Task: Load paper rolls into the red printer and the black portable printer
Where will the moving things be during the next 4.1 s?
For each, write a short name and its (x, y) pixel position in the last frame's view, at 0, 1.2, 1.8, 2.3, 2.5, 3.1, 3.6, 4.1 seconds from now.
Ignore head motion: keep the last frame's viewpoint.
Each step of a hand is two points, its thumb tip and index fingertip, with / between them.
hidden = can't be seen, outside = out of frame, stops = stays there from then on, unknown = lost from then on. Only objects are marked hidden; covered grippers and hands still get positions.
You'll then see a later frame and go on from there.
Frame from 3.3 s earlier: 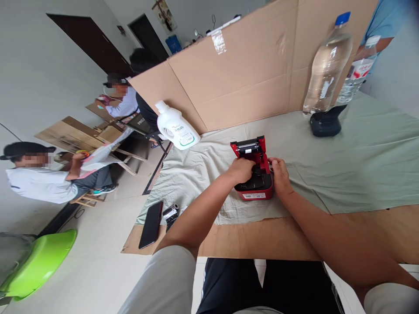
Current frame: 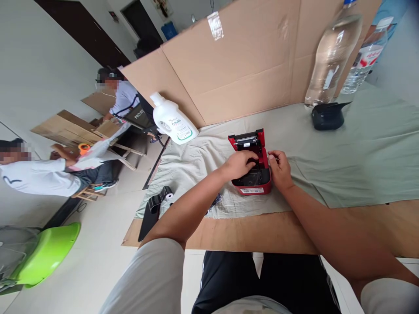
red printer with black lid: (253, 170) (250, 169) (253, 169) (253, 166) (239, 166) (207, 151) (187, 143) (187, 143)
paper roll with black streaked strip: (252, 164) (248, 176) (248, 176) (251, 178) (233, 173) hidden hidden hidden
left hand: (253, 163)/(258, 160) (228, 177)/(238, 168) (229, 174)/(233, 161) (238, 172)/(241, 163) (221, 166)/(226, 160) unknown
right hand: (271, 155)/(268, 153) (247, 186)/(251, 166) (274, 164)/(264, 157) (276, 158)/(268, 154) (264, 164)/(258, 156) (243, 190)/(241, 178) (283, 149)/(288, 136) (313, 125)/(350, 111)

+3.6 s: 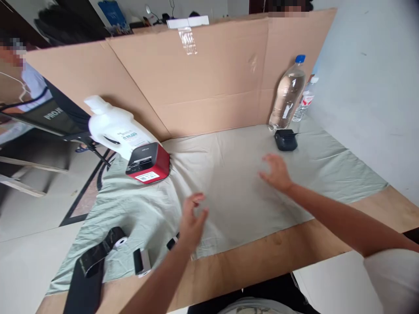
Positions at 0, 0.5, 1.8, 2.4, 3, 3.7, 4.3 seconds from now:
black portable printer: (285, 140) (286, 139) (233, 209) (239, 207) (239, 209) stops
paper roll with glossy black strip: hidden (297, 134) (237, 232) (247, 227) (245, 230) (243, 218) (240, 212)
left hand: (205, 207)/(204, 199) (247, 240)/(253, 232) (229, 218)/(224, 197) (223, 207)/(228, 198) (224, 206)/(228, 204) (223, 213)/(226, 208) (235, 212)/(237, 210)
right hand: (259, 172)/(261, 159) (278, 147)/(300, 138) (229, 219)/(243, 189) (240, 211)/(244, 190) (241, 218)/(244, 187) (241, 188)/(251, 198) (244, 192)/(244, 200)

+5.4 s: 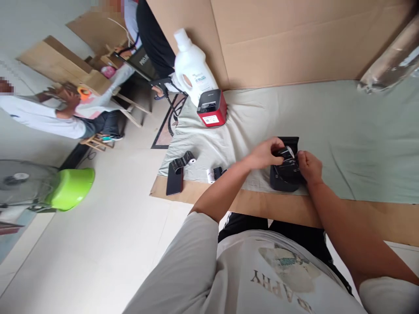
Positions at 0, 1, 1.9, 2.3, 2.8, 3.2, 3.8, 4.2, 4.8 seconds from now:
black portable printer: (285, 169) (285, 167) (286, 169) (287, 169) (289, 167) (288, 171) (286, 172) (284, 169) (374, 104)
paper roll with purple patterned strip: hidden (236, 171) (283, 160) (285, 167) (285, 173) (283, 179) (283, 179) (282, 176) hidden
paper roll with glossy black strip: (285, 157) (192, 174) stops
left hand: (281, 161)/(282, 152) (231, 179)/(235, 164) (274, 160)/(282, 157) (273, 165)/(283, 164) (272, 174)/(282, 172) (275, 166)/(271, 161) (278, 162)/(276, 153) (266, 161)/(269, 154) (279, 184)/(285, 172)
right hand: (300, 151)/(298, 162) (298, 151)/(300, 162) (297, 151)/(293, 160) (298, 150)/(293, 160) (312, 151)/(295, 144) (298, 155)/(294, 150) (299, 163)/(294, 155) (270, 184)/(299, 160) (349, 117)/(401, 99)

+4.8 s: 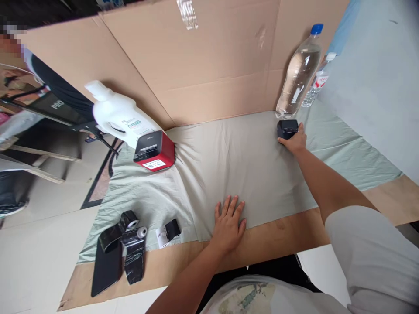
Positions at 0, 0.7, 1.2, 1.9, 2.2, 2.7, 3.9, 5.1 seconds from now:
red printer with black lid: (155, 151) (155, 152) (183, 157) (240, 196) (239, 198) stops
paper roll with black streaked strip: hidden hidden hidden (241, 224) (234, 225) (234, 225) (210, 227) (105, 313)
white paper roll with short black end: (169, 231) (169, 231) (169, 231) (169, 231) (169, 231) (169, 231) (169, 231) (183, 230)
left hand: (241, 218)/(244, 202) (168, 149)/(135, 141) (185, 165)/(163, 148) (249, 229)/(227, 199) (218, 207)/(210, 189) (221, 208)/(214, 180) (227, 207)/(227, 193) (186, 249)/(187, 218)
right hand: (277, 140)/(302, 124) (281, 182)/(285, 167) (275, 176)/(279, 168) (251, 163)/(249, 175) (250, 200)/(246, 189) (241, 231)/(243, 216) (267, 181)/(264, 181) (274, 184)/(273, 181)

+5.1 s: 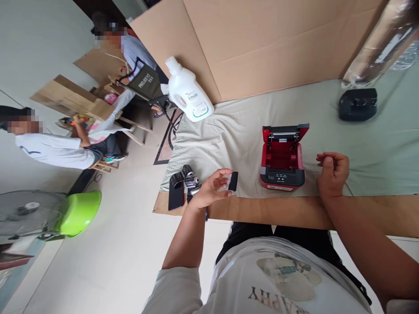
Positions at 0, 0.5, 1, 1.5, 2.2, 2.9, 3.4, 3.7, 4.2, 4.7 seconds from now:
white paper roll with short black end: (229, 181) (267, 199) (282, 157) (281, 158) (283, 160) (281, 159) (281, 158) (283, 159) (279, 161) (278, 164)
left hand: (233, 193)/(233, 172) (272, 210)/(279, 197) (277, 159)/(287, 153) (276, 159)/(281, 156) (273, 158)/(276, 157) (276, 161)/(275, 157) (276, 162)/(280, 156) (280, 163)/(276, 159) (270, 159)/(275, 161) (269, 156)/(277, 162)
right hand: (327, 157)/(325, 156) (279, 199)/(270, 202) (295, 156)/(288, 156) (295, 159)/(287, 159) (291, 158)/(286, 159) (286, 161)/(285, 162) (292, 157)/(289, 157) (293, 157)/(289, 157) (287, 164)/(285, 165) (286, 171)/(283, 171)

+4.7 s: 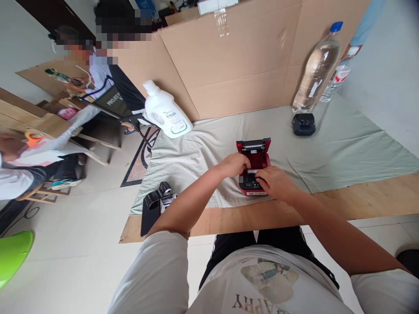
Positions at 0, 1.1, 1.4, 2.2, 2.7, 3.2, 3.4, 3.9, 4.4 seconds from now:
white paper roll with short black end: (251, 173) hidden hidden (252, 159) (254, 166) hidden hidden hidden hidden
left hand: (243, 166)/(250, 172) (247, 181)/(249, 173) (242, 180)/(243, 172) (241, 147)/(237, 135) (238, 147)/(240, 136) (246, 172)/(252, 167) (245, 175)/(251, 169) (245, 176)/(251, 171) (248, 181)/(251, 169)
right hand: (258, 178)/(256, 179) (255, 191)/(263, 171) (261, 188)/(266, 169) (259, 161)/(259, 160) (259, 164)/(260, 168) (262, 180)/(262, 183) (263, 180)/(260, 182) (256, 186)/(255, 175) (254, 190)/(256, 171)

